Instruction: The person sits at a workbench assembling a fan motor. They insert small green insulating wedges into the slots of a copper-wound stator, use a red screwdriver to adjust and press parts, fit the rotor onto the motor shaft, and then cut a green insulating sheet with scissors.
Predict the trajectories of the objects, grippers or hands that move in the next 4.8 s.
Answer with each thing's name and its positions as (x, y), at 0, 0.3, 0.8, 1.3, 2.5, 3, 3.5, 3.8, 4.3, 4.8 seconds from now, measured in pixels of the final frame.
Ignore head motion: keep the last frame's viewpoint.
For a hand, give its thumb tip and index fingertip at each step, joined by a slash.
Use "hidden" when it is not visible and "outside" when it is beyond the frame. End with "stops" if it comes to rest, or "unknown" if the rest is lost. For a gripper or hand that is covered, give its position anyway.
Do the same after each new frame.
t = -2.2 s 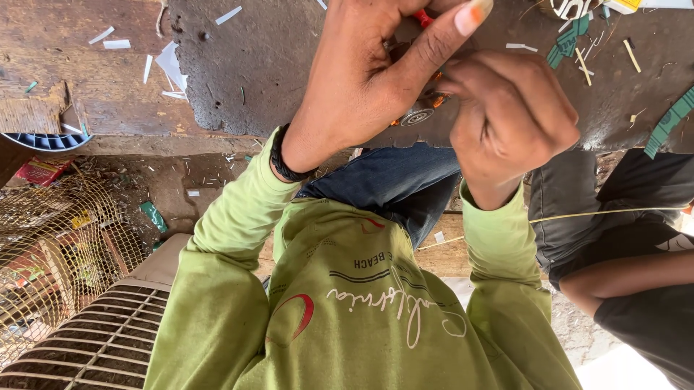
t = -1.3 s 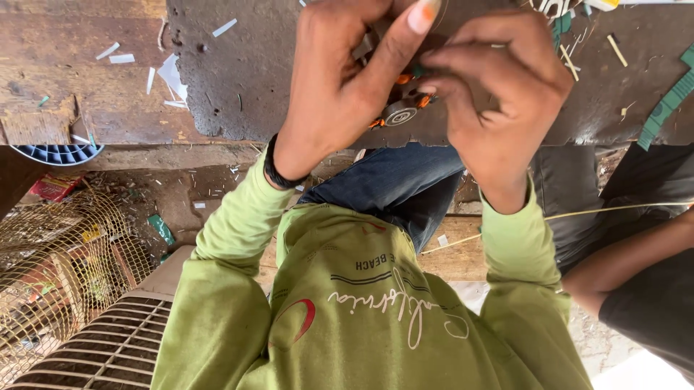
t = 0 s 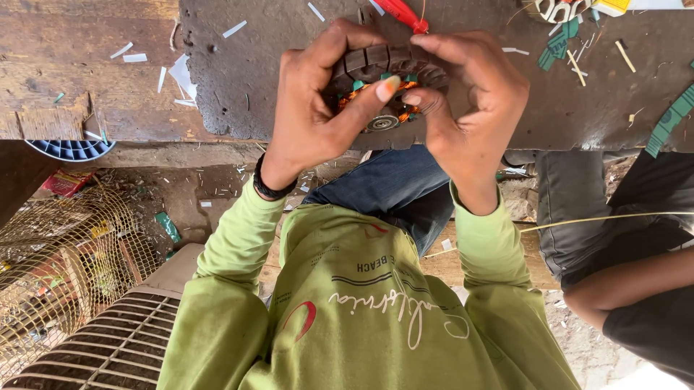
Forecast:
copper-wound stator with shaft: (388, 87) (388, 86) (388, 87) (392, 90) (400, 94) (399, 87) (396, 82) (401, 85) stops
red screwdriver: (410, 18) (410, 18) (410, 18) (410, 18) (410, 18) (407, 4) (563, 77) (497, 150) (423, 166) (446, 169)
small green insulating wedge: (410, 78) (410, 77) (412, 78) hidden hidden (422, 74) (418, 68) (424, 72) stops
left hand: (392, 84)/(379, 55) (391, 76)/(379, 53) (394, 76)/(387, 48) (367, 35)/(389, 6) (398, 56)/(401, 48) (378, 55)/(383, 48) (374, 49)/(381, 44) (384, 52)/(388, 49) (387, 56)/(391, 50) (390, 54)/(391, 48)
right hand: (400, 82)/(421, 39) (399, 79)/(424, 42) (399, 93)/(427, 38) (406, 73)/(409, 36) (438, 79)/(426, 70) (419, 16)/outside (520, 84)/(560, 71) (484, 151)/(503, 128) (393, 155)/(412, 132) (406, 149)/(437, 119)

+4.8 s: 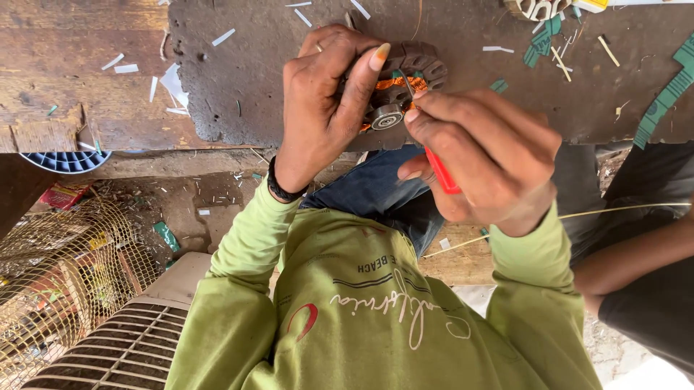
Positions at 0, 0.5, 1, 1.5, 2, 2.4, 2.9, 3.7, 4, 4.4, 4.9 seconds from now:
copper-wound stator with shaft: (396, 87) (391, 83) (379, 79) (316, 67) (312, 89) (311, 87) (321, 85) (360, 115) (358, 113) (349, 75) (367, 52)
red screwdriver: (436, 160) (450, 170) (483, 127) (449, 72) (437, 47) stops
small green insulating wedge: (418, 74) (414, 70) (408, 63) hidden hidden hidden hidden hidden hidden (382, 74) (386, 52)
left hand: (381, 54)/(381, 48) (382, 51)/(382, 44) (370, 62)/(370, 36) (330, 112)/(349, 106) (328, 152)/(256, 77) (335, 159)/(258, 70) (324, 139)/(288, 82) (359, 160)/(350, 118) (363, 162)/(364, 120) (354, 86)/(357, 45) (368, 48)/(367, 27)
right hand: (397, 143)/(426, 113) (412, 164)/(432, 121) (465, 125)/(481, 106) (431, 87)/(434, 61) (385, 120)/(398, 76) (357, 115)/(354, 108) (331, 144)/(340, 118) (398, 120)/(408, 103) (399, 129)/(409, 100) (407, 83)/(446, 57) (391, 44)/(404, 41)

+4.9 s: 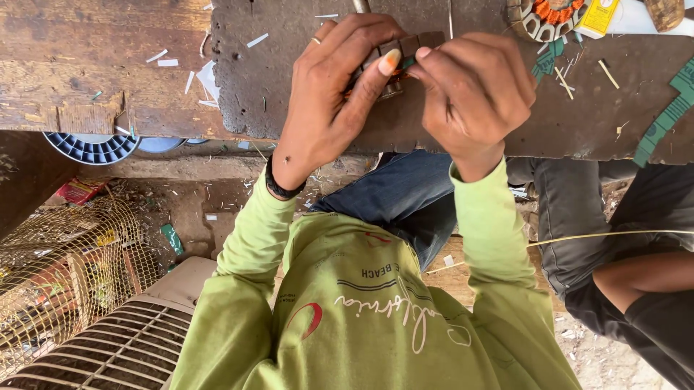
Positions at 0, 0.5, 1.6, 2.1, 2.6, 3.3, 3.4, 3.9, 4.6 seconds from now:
copper-wound stator with shaft: (390, 63) (378, 45) (366, 68) (355, 71) (362, 75) (321, 98) (316, 95) (328, 76) (409, 65)
red screwdriver: (451, 26) (451, 26) (451, 26) (463, 70) (522, 94) (348, 182) (391, 165) (384, 168) (538, 126)
small green insulating wedge: (408, 64) (395, 17) (385, 163) hidden hidden hidden hidden hidden hidden
left hand: (392, 59)/(392, 40) (373, 1)/(371, 5) (351, 25)/(363, 28) (341, 38)/(359, 20) (352, 26)/(367, 24) (330, 115)/(313, 8) (317, 109)/(308, 11) (312, 65)/(309, 43) (407, 33)/(422, 13)
right hand: (412, 57)/(425, 54) (427, 8)/(416, 3) (411, 150)/(419, 140) (460, 83)/(472, 63) (525, 87)/(522, 83) (320, 170)/(328, 153) (357, 144)/(380, 117) (359, 136)/(372, 117) (522, 137)/(514, 111)

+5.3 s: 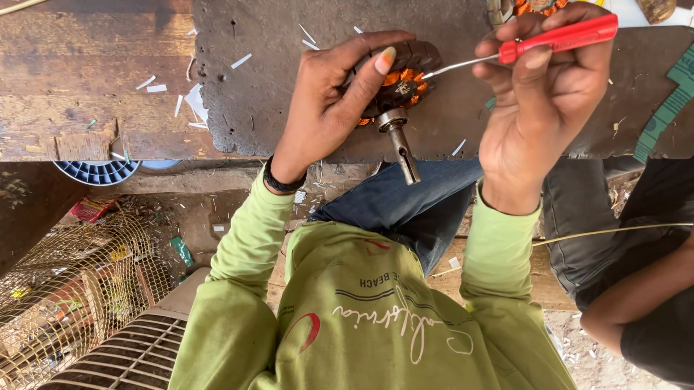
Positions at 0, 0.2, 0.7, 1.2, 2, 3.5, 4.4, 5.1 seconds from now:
copper-wound stator with shaft: (393, 82) (393, 84) (393, 87) (388, 85) (391, 92) (415, 89) (428, 97) (424, 98)
red screwdriver: (525, 48) (518, 40) (491, 32) (475, 32) (481, 94) (545, 60) (584, 85) (560, 46)
left hand: (388, 57)/(405, 36) (391, 61)/(404, 39) (391, 64)/(401, 50) (392, 63)/(399, 45) (391, 67)/(399, 54) (418, 62)/(425, 55) (437, 104)/(441, 80) (441, 96)/(441, 77)
right hand: (531, 47)/(547, 36) (525, 36)/(545, 20) (503, 20)/outside (479, 15)/outside (464, 83)/(502, 64) (508, 78)/(533, 58) (600, 112)/(644, 79) (532, 109)/(551, 69)

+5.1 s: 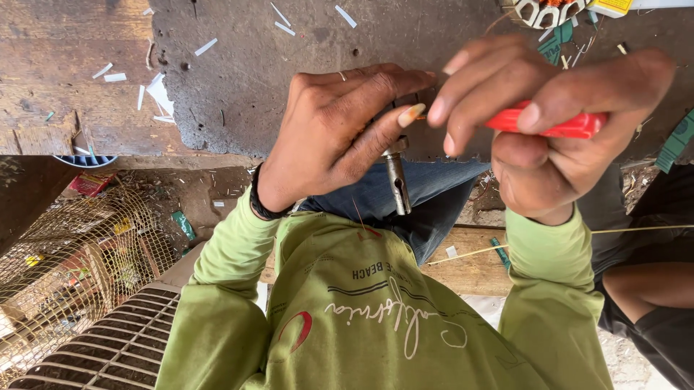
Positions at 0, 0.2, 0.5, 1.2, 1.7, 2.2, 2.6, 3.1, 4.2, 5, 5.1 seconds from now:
copper-wound stator with shaft: (395, 117) (389, 116) (385, 111) (395, 113) (373, 140) (357, 151) (362, 115) (372, 125) stops
red screwdriver: (520, 120) (518, 123) (518, 122) (543, 148) (594, 122) (428, 99) (431, 112) (436, 127) stops
small green insulating paper piece: (540, 71) (540, 71) (540, 71) (540, 71) (540, 71) (540, 71) (540, 71) (540, 71) (499, 178) (420, 86) (421, 83)
left hand: (414, 116)/(416, 92) (414, 113)/(419, 91) (404, 104)/(421, 78) (415, 104)/(430, 80) (377, 153)/(388, 122) (355, 169)/(372, 133) (337, 126)/(361, 95) (357, 141)/(381, 105) (404, 98)/(392, 88) (403, 81)/(398, 70) (402, 78)/(396, 67)
right hand: (510, 151)/(538, 102) (492, 113)/(547, 106) (504, 123)/(549, 121) (522, 145)/(550, 132) (605, 128)/(660, 124) (448, 89)/(458, 92) (428, 122)/(427, 106) (473, 140)/(495, 107) (495, 155)/(505, 153) (428, 78)/(436, 69) (427, 77)/(435, 65)

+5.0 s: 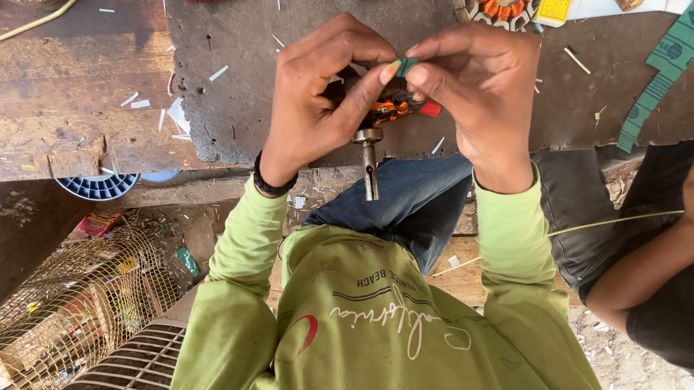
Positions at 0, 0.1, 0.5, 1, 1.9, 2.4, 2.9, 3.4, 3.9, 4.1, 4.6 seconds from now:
small green insulating paper piece: (406, 67) (406, 66) (412, 68) (419, 74) (427, 71) (409, 71) (403, 79) (404, 76) (398, 83) (394, 91) hidden
left hand: (392, 70)/(387, 61) (391, 68)/(385, 59) (401, 70)/(393, 63) (407, 74)/(402, 67) (419, 80)/(415, 74) (404, 76)/(396, 68) (399, 78)/(389, 73) (402, 70)/(388, 66) (397, 76)/(390, 70) (396, 81)/(389, 78) (402, 86)/(381, 74)
right hand: (412, 69)/(419, 62) (412, 69)/(418, 59) (419, 70)/(421, 60) (424, 79)/(429, 66) (427, 73)/(441, 61) (409, 65)/(426, 60) (417, 60)/(419, 65) (405, 56)/(417, 63) (392, 64)/(411, 70) (378, 83)/(406, 74) (388, 106)/(403, 87)

